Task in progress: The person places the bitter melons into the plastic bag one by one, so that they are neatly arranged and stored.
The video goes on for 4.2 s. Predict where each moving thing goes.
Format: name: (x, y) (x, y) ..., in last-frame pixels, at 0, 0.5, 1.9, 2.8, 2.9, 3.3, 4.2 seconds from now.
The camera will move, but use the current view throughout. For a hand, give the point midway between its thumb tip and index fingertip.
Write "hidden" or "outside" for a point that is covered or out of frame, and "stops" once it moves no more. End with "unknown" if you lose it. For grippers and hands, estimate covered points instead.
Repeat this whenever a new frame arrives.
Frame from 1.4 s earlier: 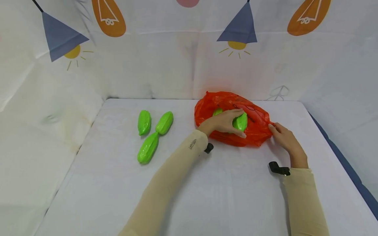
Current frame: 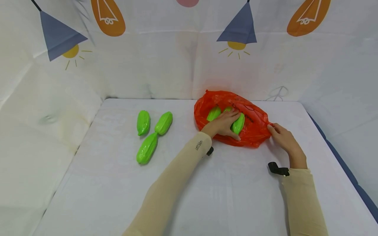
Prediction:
left hand: (243, 126) (244, 127) (243, 127) (230, 133) (229, 133) (221, 128) (178, 130)

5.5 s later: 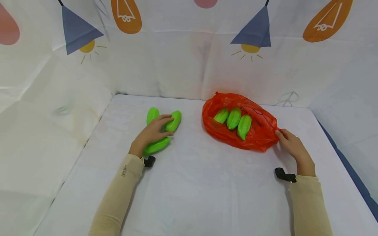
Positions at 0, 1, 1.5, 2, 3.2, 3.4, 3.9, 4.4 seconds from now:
green bitter melon: (173, 122) (174, 126) (174, 126) (174, 126) (187, 128) (190, 131) (196, 134) (208, 132)
left hand: (173, 126) (174, 129) (176, 128) (175, 126) (188, 130) (191, 133) (198, 136) (209, 133)

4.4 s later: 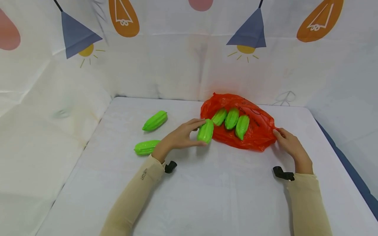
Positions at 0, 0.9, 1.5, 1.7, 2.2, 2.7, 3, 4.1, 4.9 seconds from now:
green bitter melon: (206, 132) (238, 122) (249, 125) (254, 126) (257, 129) (255, 129) (254, 128) (251, 129) (251, 128)
left hand: (207, 133) (242, 122) unknown

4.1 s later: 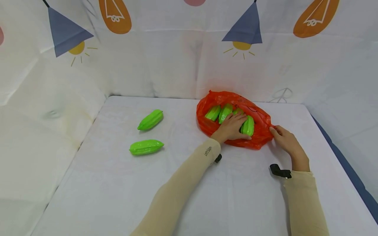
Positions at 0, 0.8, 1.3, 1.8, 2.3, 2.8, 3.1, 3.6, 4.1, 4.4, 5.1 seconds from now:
left hand: (252, 128) (250, 128) (241, 132) (227, 134) (218, 133) (208, 122) (199, 116) (172, 106) (159, 110) (156, 117) (150, 120)

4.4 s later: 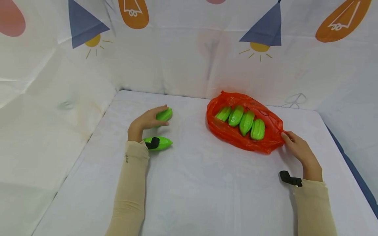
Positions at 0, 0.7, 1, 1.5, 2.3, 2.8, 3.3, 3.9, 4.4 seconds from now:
green bitter melon: (161, 117) (161, 116) (160, 117) (163, 117) (166, 115) (181, 111) (197, 115) (207, 120) (217, 122)
left hand: (167, 115) (161, 117) (160, 118) (162, 118) (167, 114) (180, 111) (197, 115) (209, 121) (219, 123)

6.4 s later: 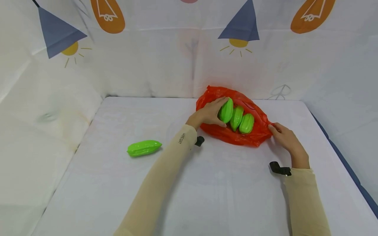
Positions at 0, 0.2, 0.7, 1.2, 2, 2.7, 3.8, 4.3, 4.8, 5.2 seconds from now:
green bitter melon: (226, 111) (227, 111) (226, 110) (222, 110) (219, 111) stops
left hand: (230, 112) (229, 111) (228, 111) (224, 112) (222, 113) (212, 118) (156, 129) (152, 128) (152, 128) (154, 125)

